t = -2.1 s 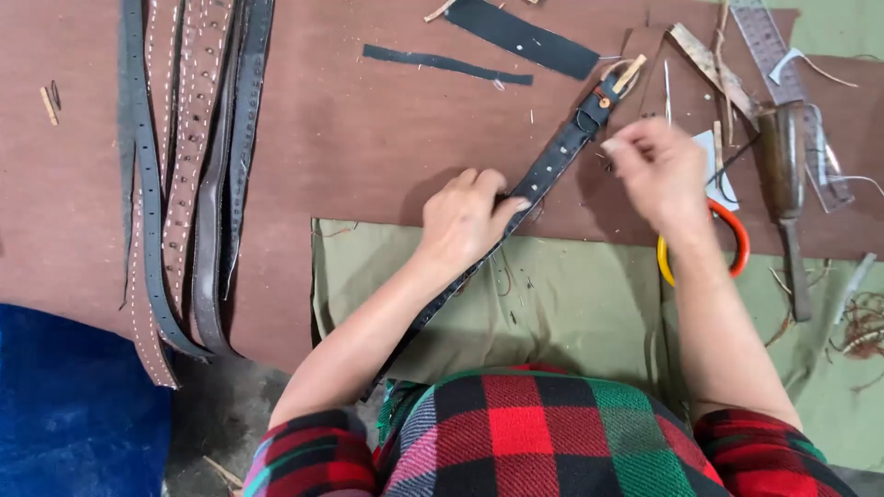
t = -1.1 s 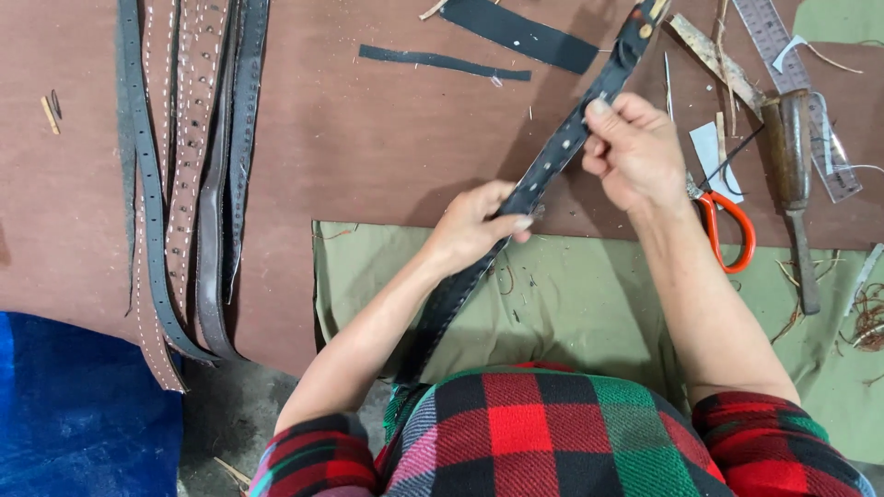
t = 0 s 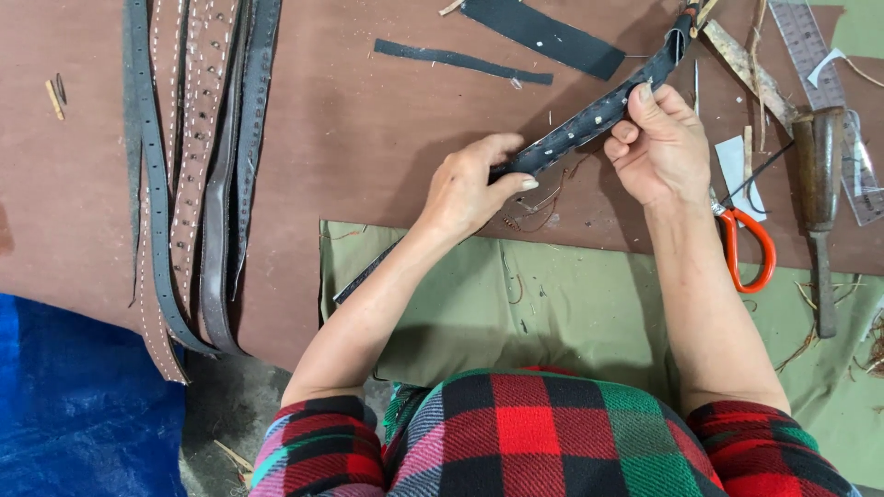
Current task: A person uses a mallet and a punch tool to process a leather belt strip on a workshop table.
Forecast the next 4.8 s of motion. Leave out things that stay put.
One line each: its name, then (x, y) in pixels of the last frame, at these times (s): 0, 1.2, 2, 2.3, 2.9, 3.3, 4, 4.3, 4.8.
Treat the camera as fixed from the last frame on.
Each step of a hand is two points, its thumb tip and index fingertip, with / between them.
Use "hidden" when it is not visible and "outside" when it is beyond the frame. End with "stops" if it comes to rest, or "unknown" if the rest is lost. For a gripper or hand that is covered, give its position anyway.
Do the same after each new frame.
black leather belt with white marks: (532, 160) (556, 186) (535, 155) (540, 144) (517, 163) stops
left hand: (528, 182)/(519, 142) (523, 209)/(530, 206) (508, 174)/(514, 159) (513, 160)/(522, 147) (500, 222)/(498, 185) (495, 227)/(490, 191) (438, 296)/(413, 261) (467, 291)/(440, 235) (415, 286)/(388, 245)
right hand: (636, 88)/(648, 108) (633, 144)/(628, 113) (614, 102)/(636, 94) (554, 168)/(555, 130) (506, 233)/(516, 152) (520, 215)/(531, 135) (521, 206)/(548, 135) (478, 247)/(475, 184) (407, 272)/(401, 251)

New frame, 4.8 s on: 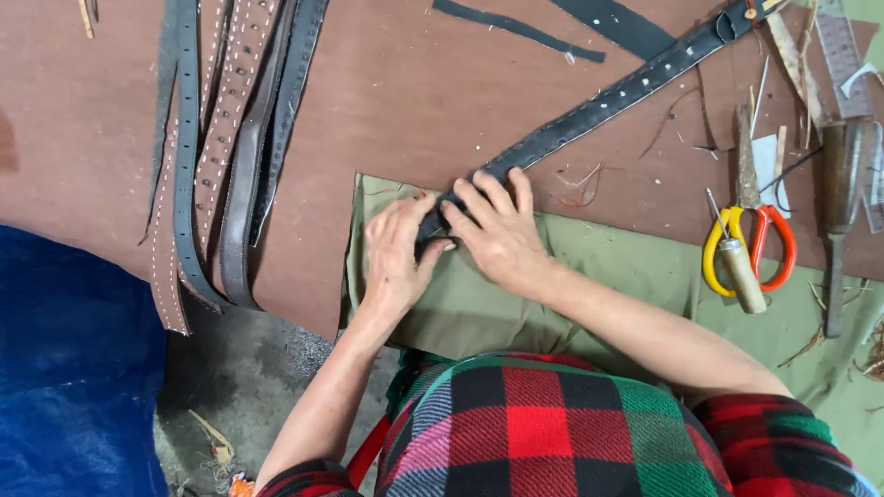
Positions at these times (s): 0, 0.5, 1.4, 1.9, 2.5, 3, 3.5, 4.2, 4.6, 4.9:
wooden-handled awl punch: (739, 268) (739, 268) (739, 268) (739, 268) (739, 268) (739, 268) (739, 268) (770, 263) (741, 234) (733, 234)
left hand: (451, 245)/(433, 198) (451, 204)/(450, 199) (525, 228)/(535, 216) (537, 253)/(548, 252) (552, 250)/(563, 241) (633, 324)/(634, 268) (583, 190)/(598, 182) (620, 265)/(585, 248) (576, 129)/(554, 115) (574, 147)/(553, 121)
right hand: (448, 228)/(445, 206) (541, 223)/(570, 177) (548, 272)/(545, 259) (544, 277)/(530, 266) (577, 231)/(574, 223) (659, 323)/(637, 314) (834, 335)/(840, 320) (772, 289)/(797, 263) (716, 250)/(747, 226) (698, 242)/(711, 219)

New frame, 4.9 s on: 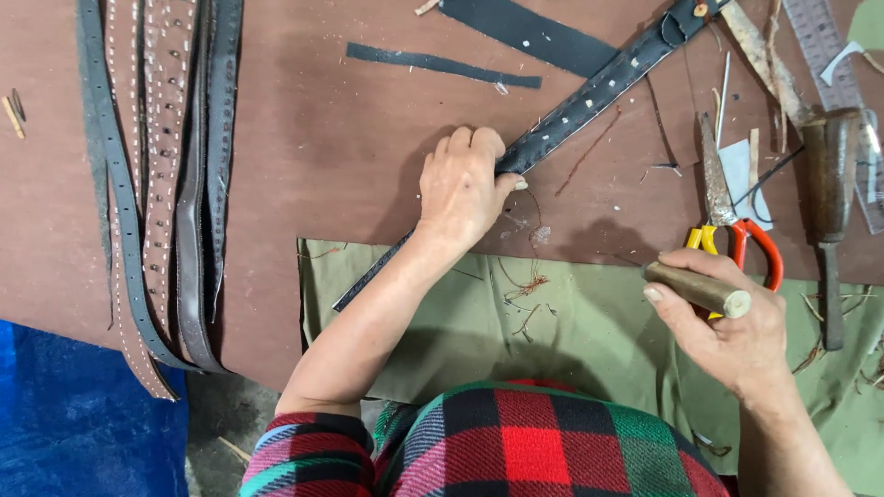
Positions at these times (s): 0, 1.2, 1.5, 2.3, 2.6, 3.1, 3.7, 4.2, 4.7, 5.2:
wooden-handled awl punch: (687, 286) (645, 198) (642, 195) (617, 186) (579, 149) (571, 161) (531, 144) (538, 159) (534, 151) (523, 142)
chisel-like mallet with thick wooden handle: (829, 203) (829, 203) (829, 203) (829, 203) (829, 203) (829, 203) (849, 160) (566, 154) (737, 121) (767, 187)
left hand: (519, 184)/(490, 163) (523, 177)/(526, 168) (524, 178)/(527, 167) (518, 181)/(519, 150) (531, 184)/(537, 113) (595, 185)/(593, 132) (556, 166)/(551, 122) (553, 168)/(554, 167) (556, 171)/(555, 141) (531, 172)/(538, 119)
right hand: (654, 289)/(667, 263) (609, 198)/(606, 171) (606, 193)/(602, 168) (567, 192)/(571, 159) (543, 168)/(545, 152) (562, 180)/(575, 173) (811, 201)/(852, 190) (596, 197)/(612, 123) (717, 174)/(819, 86) (740, 205)/(790, 168)

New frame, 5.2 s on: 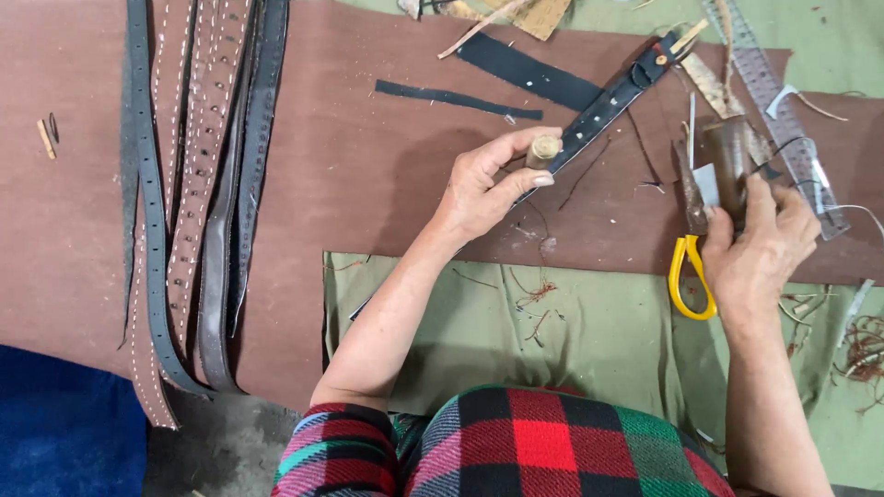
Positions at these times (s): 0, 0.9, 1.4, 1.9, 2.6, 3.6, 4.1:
wooden-handled awl punch: (543, 152) (541, 151) (518, 134) (510, 130) (515, 136) (541, 152) (547, 157)
chisel-like mallet with thick wooden handle: (735, 191) (741, 167) (741, 167) (741, 167) (741, 167) (741, 167) (753, 139)
left hand: (546, 179)/(552, 135) (564, 171)/(553, 134) (539, 150)/(530, 106) (534, 154)/(518, 109) (534, 156)/(526, 115) (562, 171)/(547, 150) (565, 180)/(556, 149)
right hand: (714, 212)/(750, 178) (534, 183)/(546, 169) (527, 185)/(544, 157) (525, 186)/(546, 157) (526, 184)/(547, 155) (651, 175)/(669, 155) (743, 182)/(776, 132)

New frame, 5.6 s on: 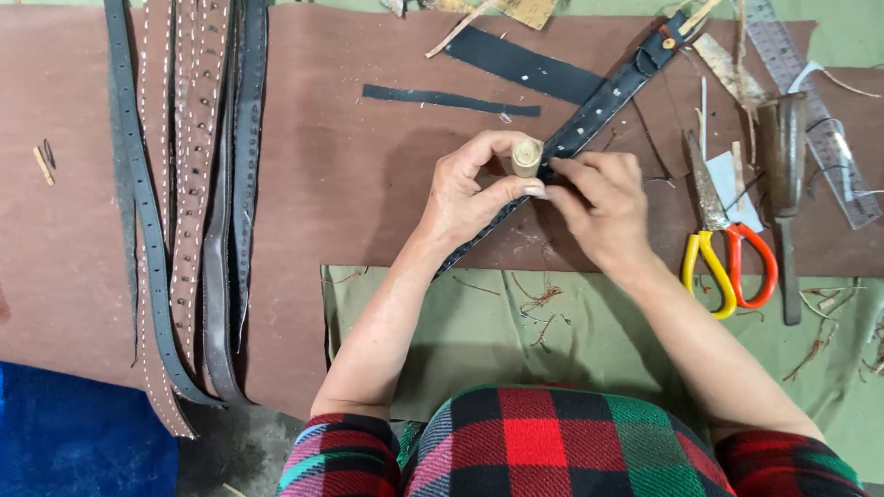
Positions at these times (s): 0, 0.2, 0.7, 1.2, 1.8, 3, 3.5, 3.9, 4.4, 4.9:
wooden-handled awl punch: (526, 159) (525, 160) (509, 140) (479, 126) (502, 137) (545, 165) (544, 169) (544, 172) (533, 157) (536, 163)
chisel-like mallet with thick wooden handle: (783, 179) (783, 179) (783, 179) (783, 179) (783, 179) (791, 177) (824, 232) (633, 162) (778, 179) (777, 176)
left hand: (544, 185)/(535, 143) (548, 182)/(529, 147) (535, 166)/(516, 126) (504, 152)/(484, 115) (522, 161)/(512, 119) (555, 188)/(555, 153) (551, 192)/(551, 163) (548, 192)/(545, 163) (534, 181)/(546, 137) (554, 186)/(544, 148)
right hand: (543, 187)/(554, 163) (530, 188)/(540, 169) (528, 194)/(538, 164) (526, 195)/(540, 164) (526, 193)/(539, 164) (763, 202)/(796, 185) (685, 250)/(761, 168) (751, 228)/(744, 162) (768, 201)/(805, 166) (531, 194)/(546, 170)

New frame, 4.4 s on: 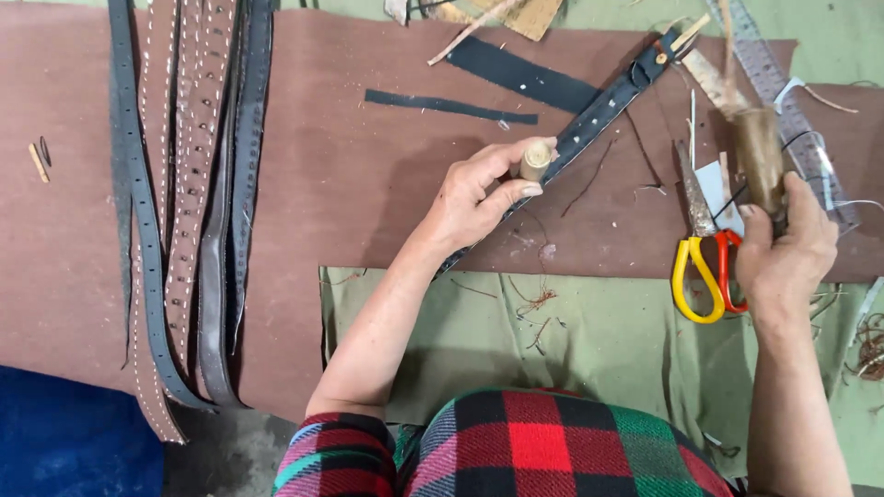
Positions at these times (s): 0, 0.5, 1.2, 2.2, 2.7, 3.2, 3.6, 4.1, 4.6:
wooden-handled awl punch: (535, 162) (538, 167) (521, 151) (510, 138) (518, 147) (528, 155) (545, 167) stops
chisel-like mallet with thick wooden handle: (765, 186) (765, 181) (765, 181) (765, 181) (765, 181) (765, 181) (765, 181) (783, 154) (881, 137)
left hand: (535, 185)/(547, 142) (554, 189)/(545, 152) (546, 174)/(525, 141) (523, 163)/(518, 110) (530, 171)/(529, 121) (541, 178)/(542, 126) (554, 190)/(556, 141) (545, 189)/(555, 150) (547, 191)/(560, 158)
right hand: (755, 209)/(790, 176) (530, 199)/(545, 175) (528, 203)/(541, 167) (521, 202)/(540, 167) (520, 202)/(541, 166) (525, 200)/(541, 167) (582, 198)/(591, 173) (755, 188)/(797, 154) (739, 172)/(663, 132)

